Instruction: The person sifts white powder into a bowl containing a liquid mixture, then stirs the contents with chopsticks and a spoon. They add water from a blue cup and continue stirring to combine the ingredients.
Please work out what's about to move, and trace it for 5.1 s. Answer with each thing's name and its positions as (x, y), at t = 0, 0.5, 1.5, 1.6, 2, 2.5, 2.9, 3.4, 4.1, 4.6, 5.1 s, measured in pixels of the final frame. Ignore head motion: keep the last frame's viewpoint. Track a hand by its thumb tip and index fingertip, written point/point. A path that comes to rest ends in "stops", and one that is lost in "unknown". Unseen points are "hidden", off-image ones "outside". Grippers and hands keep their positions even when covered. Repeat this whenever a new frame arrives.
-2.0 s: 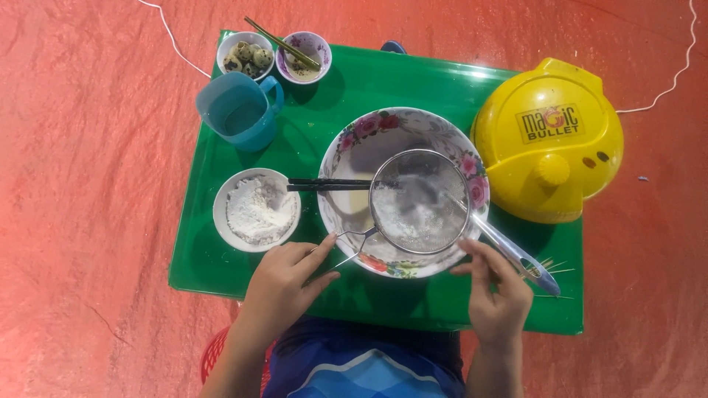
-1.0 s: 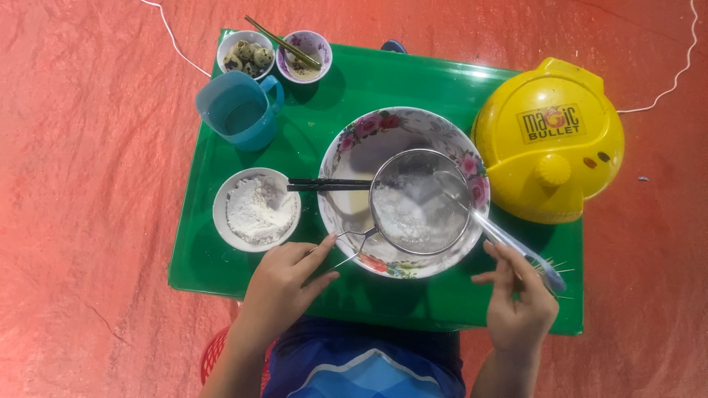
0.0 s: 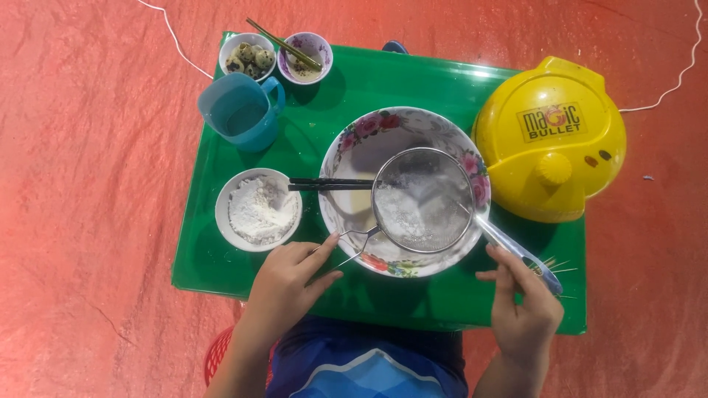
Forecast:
metal mesh sieve: (421, 200) (422, 200) (424, 199) (424, 198) (424, 198) (424, 199) (424, 199) (422, 198) (424, 203) (407, 188) (324, 187)
small metal spoon: (478, 224) (455, 231) (454, 230) (464, 231) (481, 221) (452, 232) (478, 217) (462, 231) (478, 224) (457, 220) (374, 233)
left hand: (337, 273)/(336, 234) (338, 273)/(337, 234) (339, 273)/(338, 234) (339, 273)/(338, 234) (339, 274)/(338, 233) (339, 275)/(338, 234) (340, 275)/(338, 235) (339, 273)/(337, 235) (335, 276)/(333, 243) (322, 270)/(309, 239) (249, 287)/(226, 258)
right hand: (504, 265)/(495, 250) (477, 271)/(471, 254) (476, 268)/(469, 250) (481, 266)/(480, 246) (500, 258)/(500, 240) (485, 267)/(477, 248) (503, 261)/(499, 241) (492, 268)/(483, 252) (511, 263)/(506, 245) (483, 266)/(494, 231) (511, 272)/(515, 254)

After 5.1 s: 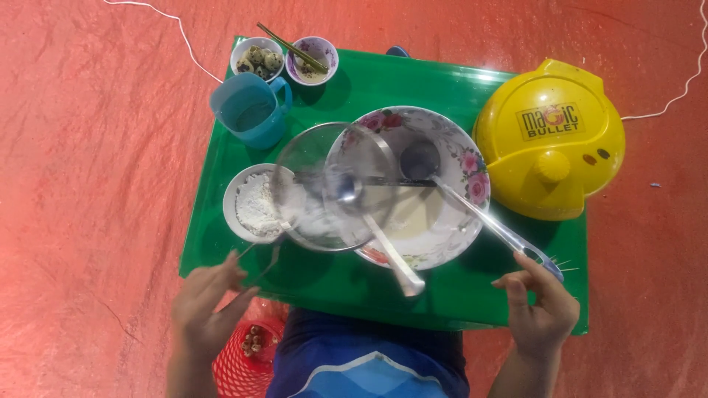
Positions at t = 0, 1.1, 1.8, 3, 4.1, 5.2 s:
metal mesh sieve: (331, 188) (237, 204) (240, 188) stops
small metal spoon: (377, 231) (249, 209) stops
long metal ladle: (477, 211) (463, 211) (460, 218) (459, 200) (453, 204) (472, 215)
pair of black chopsticks: (373, 181) (373, 181) (373, 181) (365, 186) (395, 203) (323, 221)
left hand: (256, 286)/(235, 256) (196, 294)/(161, 268) (196, 296)/(150, 261) (295, 199)/(314, 174) (400, 214)/(441, 180) (356, 234)/(360, 209)
right hand: (513, 276)/(517, 258) (548, 264)/(580, 244) (520, 261)/(522, 245) (510, 263)/(513, 245) (521, 265)/(515, 246) (555, 267)/(535, 253)

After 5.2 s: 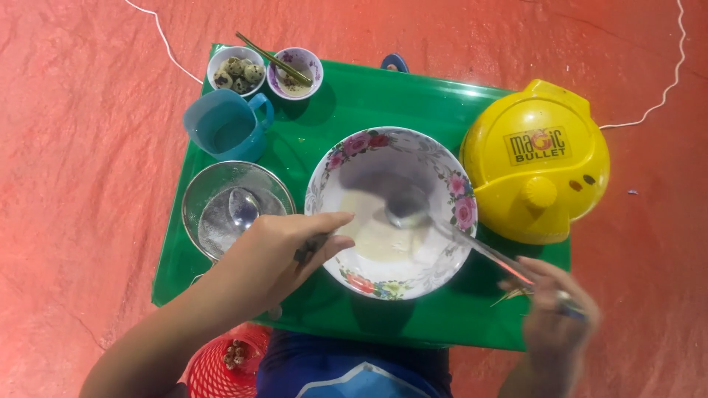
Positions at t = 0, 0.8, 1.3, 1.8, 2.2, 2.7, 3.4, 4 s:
long metal ladle: (470, 243) (485, 241) (477, 237) (477, 241) (451, 234) (465, 228) (479, 235) (448, 245)
pair of black chopsticks: (314, 242) (312, 231) (315, 233) (330, 258) (338, 271) (342, 280) (342, 274) (352, 278)
left hand: (347, 249)/(351, 222) (339, 240)/(344, 215) (343, 242)/(351, 220) (356, 278)/(373, 257) (363, 292)/(383, 272) (363, 303)/(385, 285) (357, 300)/(381, 282) (366, 306)/(386, 292)
right hand: (544, 279)/(523, 264) (553, 277)/(531, 261) (537, 276)/(520, 256) (548, 274)/(529, 255) (507, 276)/(492, 257) (516, 273)/(504, 254) (548, 272)/(532, 255) (491, 270)/(475, 254)

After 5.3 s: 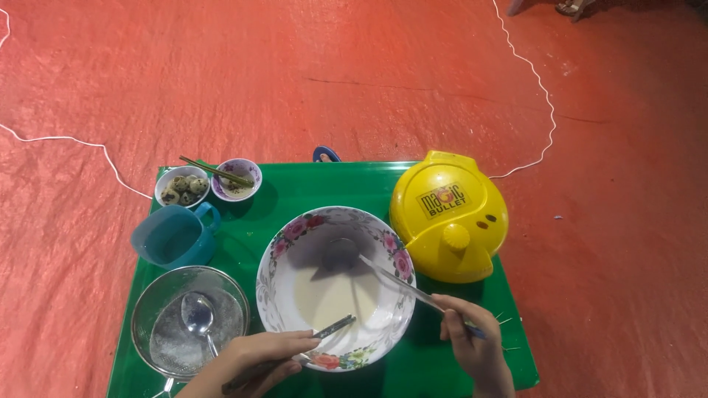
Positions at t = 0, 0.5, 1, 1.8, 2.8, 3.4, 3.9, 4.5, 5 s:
long metal ladle: (395, 282) (373, 286) (375, 285) (389, 269) (412, 284) (413, 279) (384, 274) (366, 277) (371, 295)
pair of black chopsticks: (299, 347) (305, 352) (303, 349) (303, 349) (299, 355) (277, 338) (308, 360) (318, 357) (321, 351)
left hand: (294, 365)/(320, 340) (303, 367)/(330, 349) (309, 368)/(328, 350) (304, 364)/(324, 330) (300, 370)/(315, 335) (276, 356)/(291, 315) (316, 344)/outside (314, 382)/(336, 349) (323, 370)/(339, 343)
right hand: (447, 312)/(434, 297) (418, 316)/(406, 305) (428, 312)/(412, 301) (431, 307)/(419, 291) (470, 290)/(454, 282) (461, 301)/(444, 293) (429, 314)/(416, 293) (423, 302)/(408, 291) (431, 301)/(415, 295)

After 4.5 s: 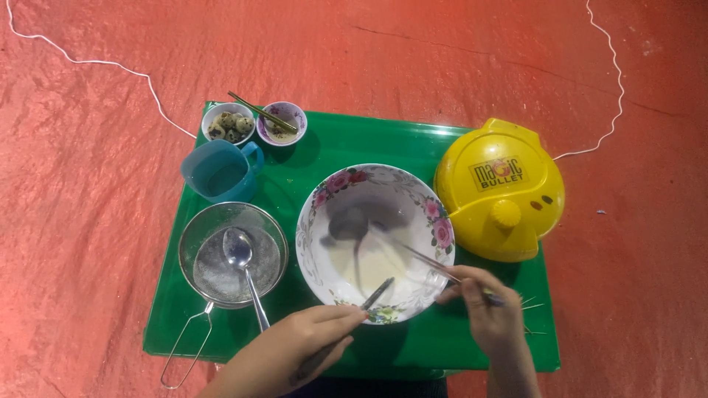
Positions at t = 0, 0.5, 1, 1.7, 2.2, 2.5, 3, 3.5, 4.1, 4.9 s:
long metal ladle: (405, 248) (407, 267) (405, 239) (419, 270) (401, 263) (431, 238) (454, 272) (447, 268) (448, 253) (426, 289)
pair of black chopsticks: (351, 321) (355, 316) (361, 318) (354, 322) (351, 328) (353, 324) (323, 309) (323, 324) (313, 319) (309, 298)
left hand: (344, 344)/(370, 315) (356, 335)/(374, 311) (358, 342)/(380, 316) (344, 348)/(366, 317) (346, 349)/(366, 321) (344, 347)/(366, 319) (326, 324)/(337, 296) (317, 339)/(340, 312) (316, 333)/(333, 308) (312, 311)/(323, 281)
right hand: (463, 283)/(448, 269) (472, 284)/(454, 275) (446, 295)/(437, 269) (485, 295)/(473, 280) (454, 302)/(438, 287) (462, 289)/(453, 266) (517, 301)/(505, 285) (516, 286)/(501, 275) (498, 291)/(484, 276) (494, 317)/(478, 308)

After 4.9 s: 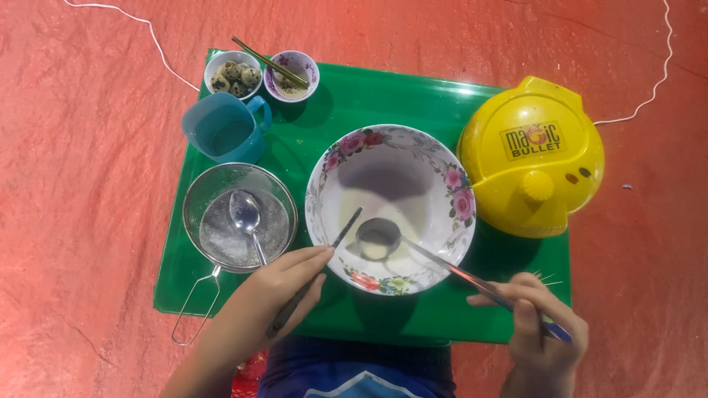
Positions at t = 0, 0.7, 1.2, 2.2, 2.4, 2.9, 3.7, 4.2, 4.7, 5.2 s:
long metal ladle: (445, 264) (469, 251) (453, 230) (434, 235) (444, 233) (446, 217) (453, 219) (478, 215) (487, 242) (456, 265)
pair of black chopsticks: (319, 269) (336, 287) (324, 268) (332, 251) (336, 247) (352, 231) (350, 218) (349, 214) (344, 206) (348, 188)
left hand: (322, 282)/(335, 251) (339, 299)/(354, 272) (324, 272)/(322, 253) (317, 274)/(314, 234) (318, 278)/(299, 225) (327, 299)/(302, 240) (306, 245)/(299, 225) (317, 237)/(303, 206) (297, 210)/(302, 202) (297, 192)/(308, 202)
right hand: (519, 299)/(501, 287) (546, 341)/(521, 322) (495, 290)/(481, 272) (512, 255)/(491, 246) (518, 256)/(500, 245) (503, 264)/(490, 245) (508, 265)/(498, 244) (537, 288)/(527, 266) (561, 338)/(546, 313) (533, 310)/(516, 289)

